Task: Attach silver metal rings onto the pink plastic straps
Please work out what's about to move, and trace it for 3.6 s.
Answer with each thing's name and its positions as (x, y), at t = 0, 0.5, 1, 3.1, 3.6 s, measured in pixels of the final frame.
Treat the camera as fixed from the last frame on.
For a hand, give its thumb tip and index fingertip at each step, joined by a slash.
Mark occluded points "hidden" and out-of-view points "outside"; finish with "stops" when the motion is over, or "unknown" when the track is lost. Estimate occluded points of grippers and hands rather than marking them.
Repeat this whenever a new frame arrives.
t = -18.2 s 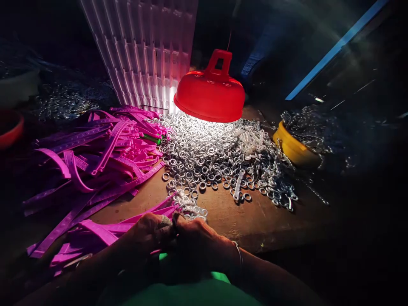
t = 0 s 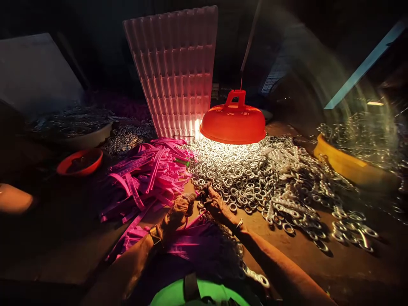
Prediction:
pink plastic strap: (193, 198) (200, 215) (209, 238) hidden hidden
silver ring with clip: (202, 195) (205, 197) (215, 228) hidden hidden
right hand: (203, 195)/(201, 196) (206, 192)/(204, 196) (208, 247)/(209, 239) unknown

